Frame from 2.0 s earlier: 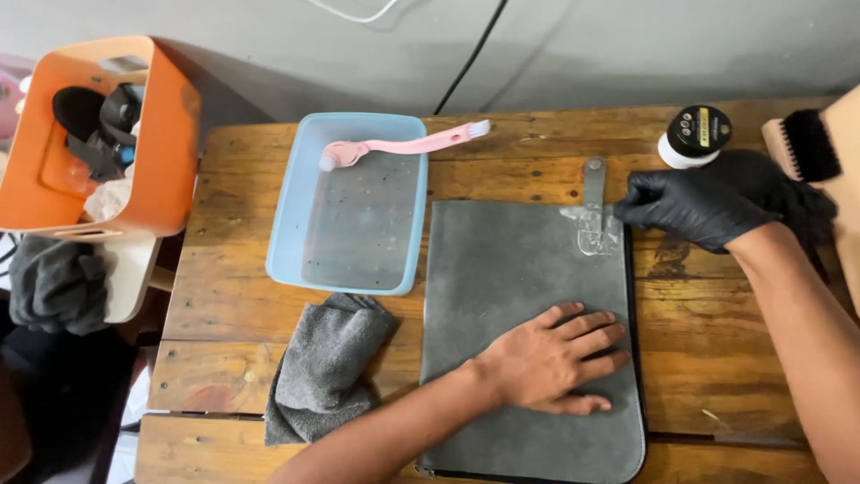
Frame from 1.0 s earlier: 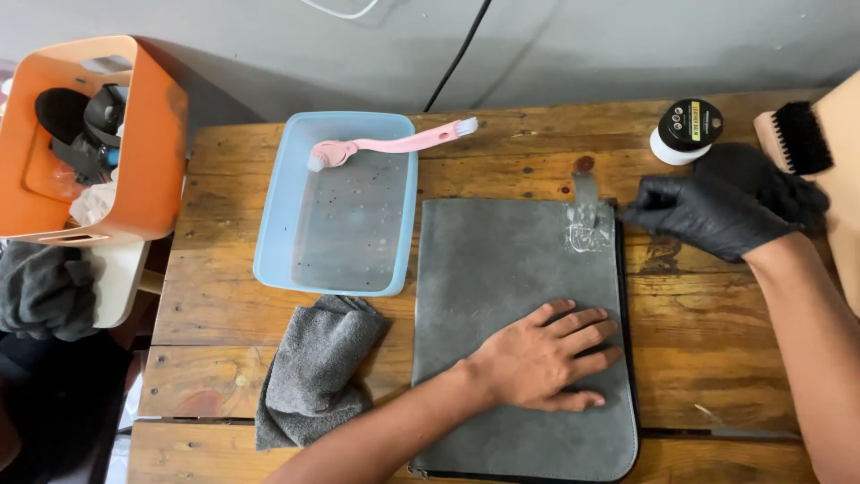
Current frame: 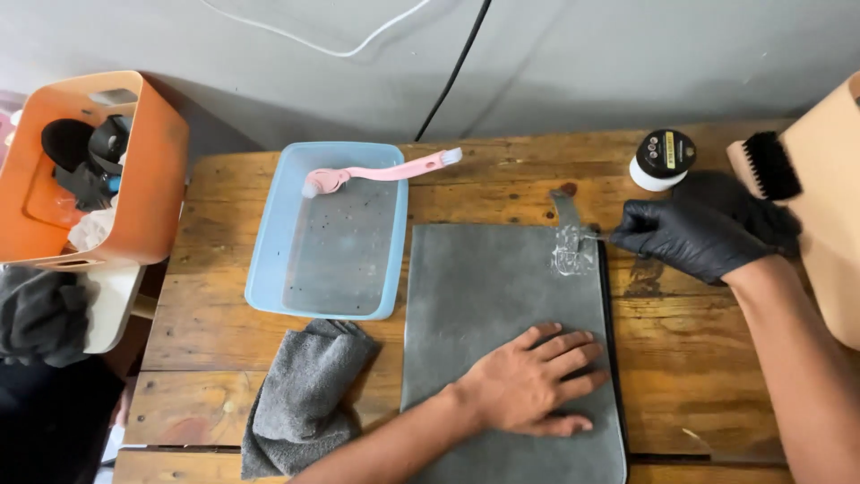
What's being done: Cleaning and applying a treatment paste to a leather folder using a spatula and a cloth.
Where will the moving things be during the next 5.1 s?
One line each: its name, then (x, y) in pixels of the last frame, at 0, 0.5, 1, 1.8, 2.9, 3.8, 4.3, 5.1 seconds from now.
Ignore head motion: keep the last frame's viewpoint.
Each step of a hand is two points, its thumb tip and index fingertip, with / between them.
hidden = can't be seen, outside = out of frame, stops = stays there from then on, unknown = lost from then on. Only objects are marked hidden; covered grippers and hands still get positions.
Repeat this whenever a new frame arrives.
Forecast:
small clear-handled toothbrush: (597, 237) (600, 231) (613, 245) (351, 236) (567, 261) (559, 256) (566, 251) (568, 246)
left hand: (590, 426)/(602, 375) (592, 423)/(602, 372) (588, 424)/(599, 372) (585, 427)/(594, 375) (593, 416)/(602, 366) (595, 418)/(605, 367) (575, 448)/(607, 368) (595, 447)/(625, 365)
right hand: (603, 232)/(659, 241) (624, 225)/(648, 234) (634, 264)/(651, 266) (381, 230)/(388, 237) (592, 262)/(590, 243) (583, 258)/(589, 254) (586, 250)/(590, 242) (587, 245)/(599, 240)

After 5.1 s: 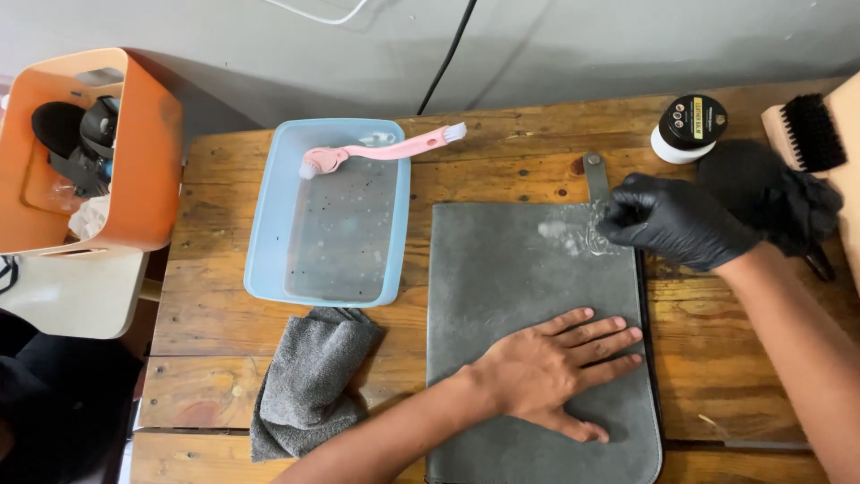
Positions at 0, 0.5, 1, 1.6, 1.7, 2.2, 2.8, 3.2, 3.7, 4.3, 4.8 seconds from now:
small clear-handled toothbrush: (580, 229) (586, 237) (586, 209) (581, 229) (584, 212) (592, 235) (590, 229) (572, 247) (575, 220) (572, 220) (565, 211)
left hand: (602, 440)/(637, 355) (602, 438)/(637, 356) (603, 439)/(637, 359) (651, 424)/(600, 373) (656, 415)/(592, 355) (661, 377)/(605, 348) (652, 403)/(621, 363) stops
right hand: (601, 228)/(615, 222) (608, 236)/(624, 229) (612, 212)/(628, 206) (606, 233)/(613, 223) (611, 214)/(620, 212) (624, 233)/(623, 226) (612, 234)/(619, 228) (592, 247)/(614, 245) (598, 221)/(614, 217) (595, 225)/(600, 217) (588, 218)/(608, 219)

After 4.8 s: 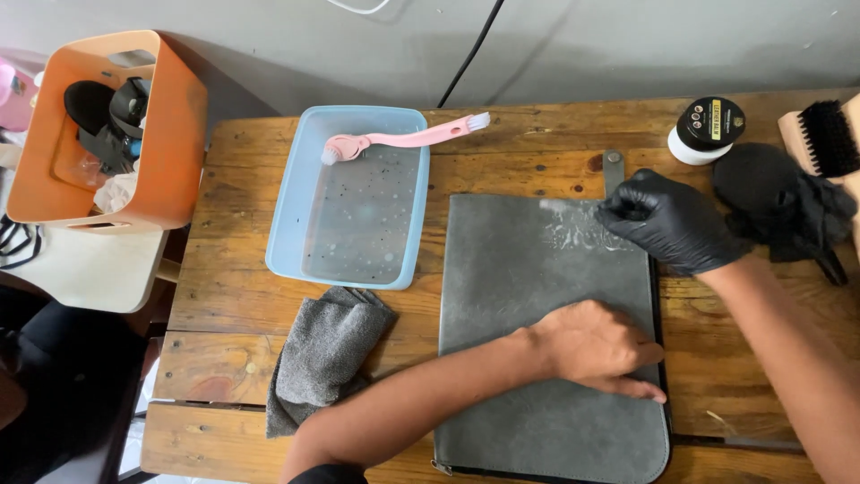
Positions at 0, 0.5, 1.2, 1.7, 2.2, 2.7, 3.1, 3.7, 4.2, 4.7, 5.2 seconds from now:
small clear-handled toothbrush: (580, 207) (601, 232) (629, 238) (653, 250) (636, 247) (640, 249) (640, 243) (630, 249) (591, 231) (576, 230) (595, 224)
left hand: (660, 397)/(629, 358) (660, 398)/(631, 357) (660, 397)/(625, 358) (657, 393)/(628, 352) (658, 397)/(632, 357) (642, 369)/(639, 365) (672, 396)/(640, 364) (662, 385)/(628, 354) (659, 382)/(630, 354) stops
right hand: (603, 215)/(623, 216) (620, 235)/(633, 228) (647, 236)/(690, 226) (674, 248)/(700, 242) (653, 233)/(677, 238) (665, 249)/(664, 242) (671, 240)/(690, 253) (655, 247)/(674, 243) (613, 230)/(622, 223) (598, 225)/(602, 220) (618, 227)/(616, 205)

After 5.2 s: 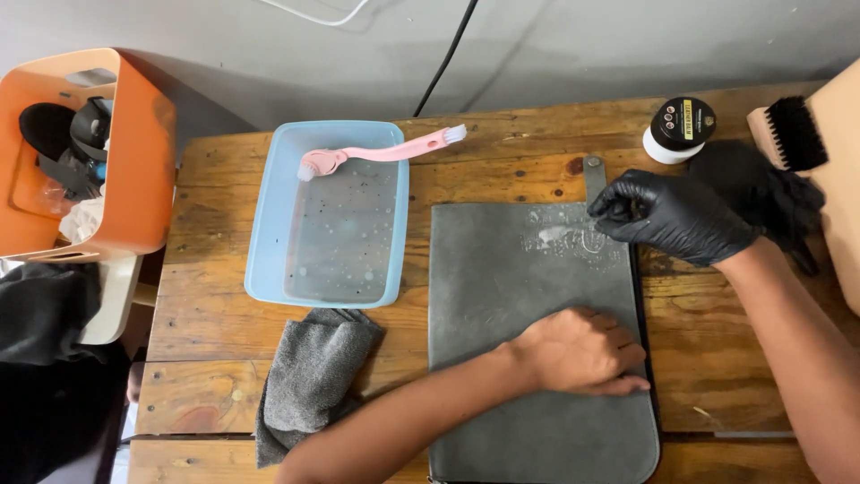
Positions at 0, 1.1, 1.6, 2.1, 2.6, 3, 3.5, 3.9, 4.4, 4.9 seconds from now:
small clear-handled toothbrush: (578, 229) (596, 225) (592, 213) (584, 216) (579, 239) (570, 227) (553, 232) (550, 226) (554, 221) (576, 229)
right hand: (601, 231)/(597, 209) (613, 219)/(632, 206) (611, 213)/(623, 206) (603, 216)/(611, 203) (597, 238)/(597, 227) (589, 231)/(589, 218) (574, 234)/(577, 217) (571, 227)/(573, 214) (572, 225)/(580, 206) (600, 230)/(600, 212)

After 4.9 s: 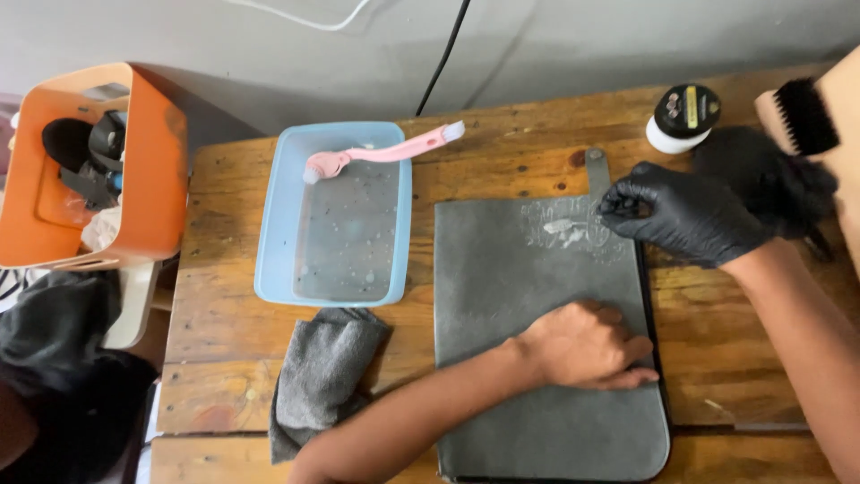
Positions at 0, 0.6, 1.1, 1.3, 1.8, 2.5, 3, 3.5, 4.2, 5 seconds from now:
small clear-handled toothbrush: (583, 222) (618, 244) (645, 242) (633, 248) (583, 249) (558, 242) (570, 261) (590, 244) (621, 247) (646, 208)
left hand: (652, 376)/(624, 350) (651, 372)/(620, 349) (653, 373)/(620, 350) (652, 375)/(619, 352) (654, 375)/(619, 352) (652, 373)/(627, 348) (659, 376)/(627, 351) (656, 380)/(628, 364) (647, 384)/(624, 368) (647, 384)/(627, 372)
right hand: (607, 222)/(608, 204) (650, 223)/(679, 233) (670, 240)/(671, 240) (653, 247)/(666, 252) (600, 249)/(606, 238) (580, 247)/(580, 229) (586, 255)/(610, 251) (609, 245)/(627, 235) (648, 242)/(653, 247) (667, 212)/(683, 208)

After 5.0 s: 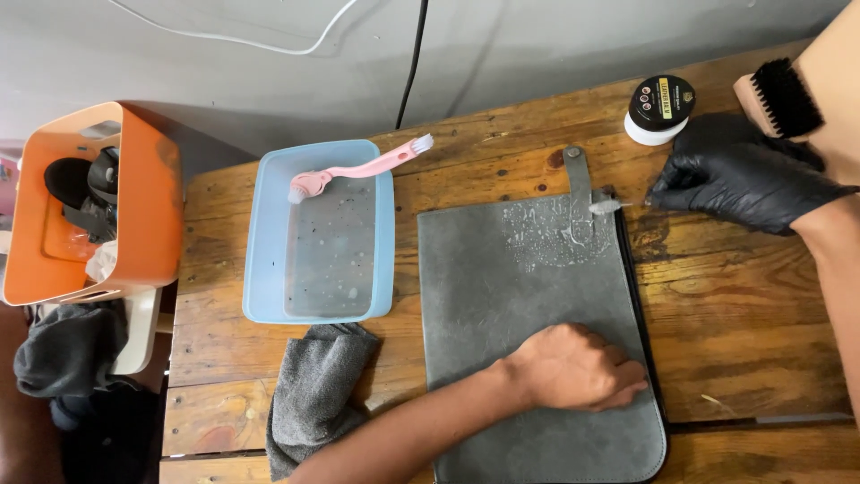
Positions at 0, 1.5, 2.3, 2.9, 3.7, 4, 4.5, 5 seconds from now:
small clear-handled toothbrush: (626, 204) (584, 252) (540, 235) (592, 237) (593, 251) (617, 247) (626, 222) (628, 198)
right hand: (647, 206)/(664, 201) (605, 249)/(623, 246) (563, 239)/(571, 228) (612, 233)/(640, 232) (612, 247)/(626, 251) (638, 235)/(653, 240) (645, 216)/(663, 218) (653, 199)/(674, 195)

